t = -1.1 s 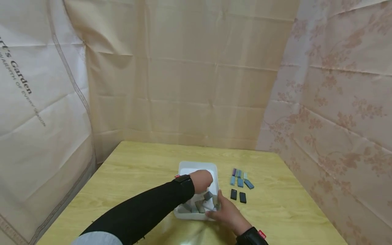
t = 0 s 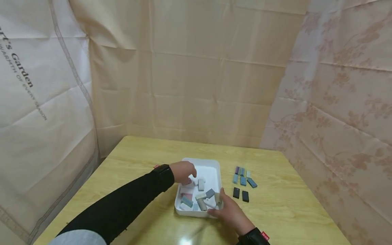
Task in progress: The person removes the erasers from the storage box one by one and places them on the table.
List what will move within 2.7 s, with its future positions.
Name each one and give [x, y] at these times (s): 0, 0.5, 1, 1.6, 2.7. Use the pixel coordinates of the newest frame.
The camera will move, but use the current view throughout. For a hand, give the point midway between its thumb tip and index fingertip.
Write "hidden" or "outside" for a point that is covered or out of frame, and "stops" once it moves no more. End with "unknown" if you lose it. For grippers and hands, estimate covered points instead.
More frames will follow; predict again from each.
left hand: [191, 178] [190, 181] [153, 178] [160, 178] [191, 197]

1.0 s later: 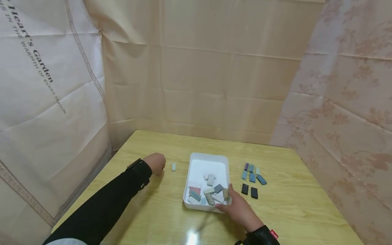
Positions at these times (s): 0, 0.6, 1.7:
left hand: [162, 171] [169, 171] [199, 191]

